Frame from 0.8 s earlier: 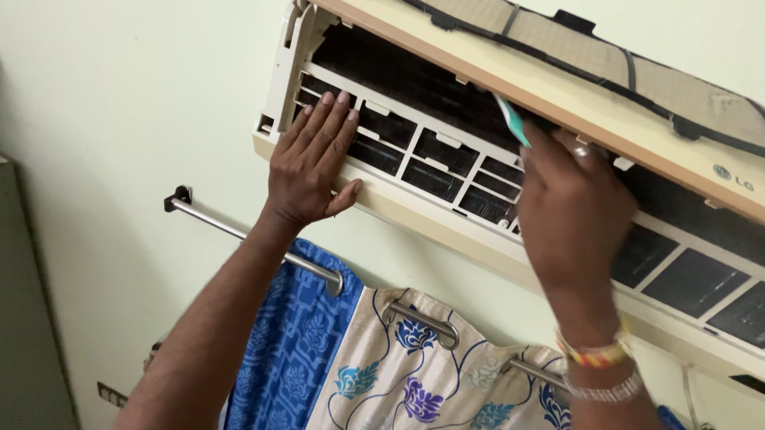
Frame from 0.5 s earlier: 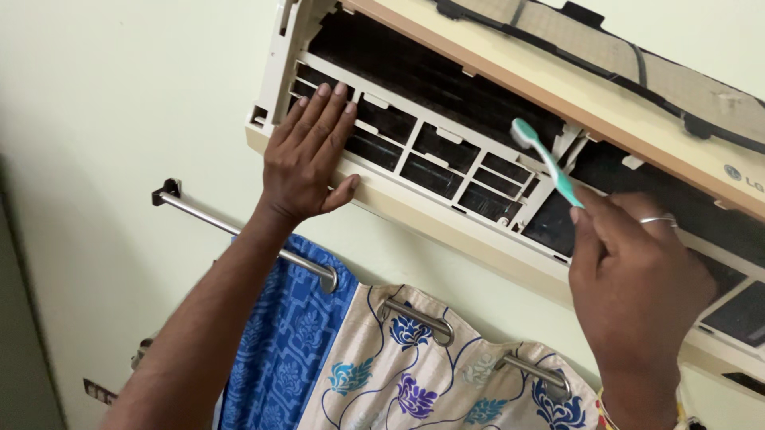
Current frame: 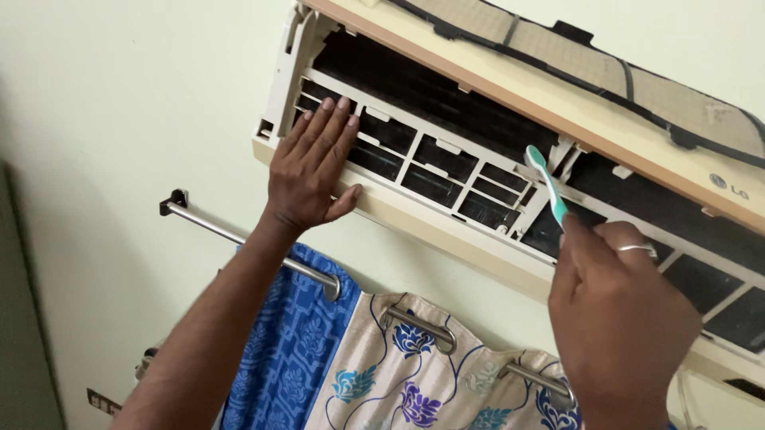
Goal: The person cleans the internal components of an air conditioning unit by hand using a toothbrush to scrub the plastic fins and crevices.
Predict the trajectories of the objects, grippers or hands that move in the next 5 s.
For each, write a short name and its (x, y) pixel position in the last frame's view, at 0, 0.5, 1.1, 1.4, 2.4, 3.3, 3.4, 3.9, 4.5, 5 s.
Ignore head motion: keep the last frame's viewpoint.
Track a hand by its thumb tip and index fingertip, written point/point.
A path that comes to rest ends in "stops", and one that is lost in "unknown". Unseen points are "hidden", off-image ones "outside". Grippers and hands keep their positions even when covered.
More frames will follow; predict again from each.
green and white toothbrush: (552, 193) (527, 181) (547, 138) (534, 140) (512, 129) (468, 128) (485, 103) (473, 122) (467, 77) (459, 110)
left hand: (360, 175)/(353, 114) (362, 175)/(357, 112) (364, 174)/(356, 111) (361, 173)/(354, 111) (359, 175)/(353, 113) outside/(523, 404) outside/(521, 399) (407, 165)/(396, 120) (364, 153)/(350, 88) (348, 157)/(348, 91)
right hand: (569, 237)/(569, 213) (545, 219)/(552, 195) (547, 159)/(548, 145) (542, 162)/(544, 141) (522, 155)/(522, 131) (495, 146)/(487, 126) (492, 149)/(483, 132) (505, 146)/(489, 126) (490, 112)/(476, 95) (491, 146)/(476, 136)

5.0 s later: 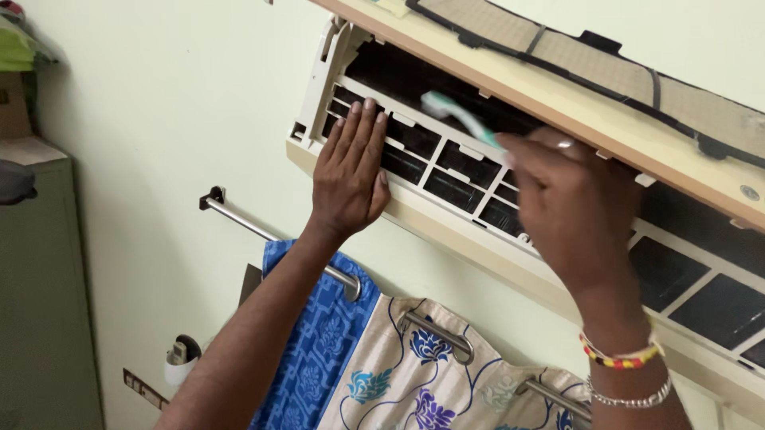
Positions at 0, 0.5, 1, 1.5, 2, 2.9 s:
green and white toothbrush: (477, 128) (499, 120) (483, 114) (445, 109) (450, 88) (485, 122)
right hand: (506, 161)/(492, 151) (535, 143)/(527, 127) (513, 144)/(500, 133) (477, 127)/(469, 116) (471, 109)/(466, 87) (506, 147)/(503, 126)

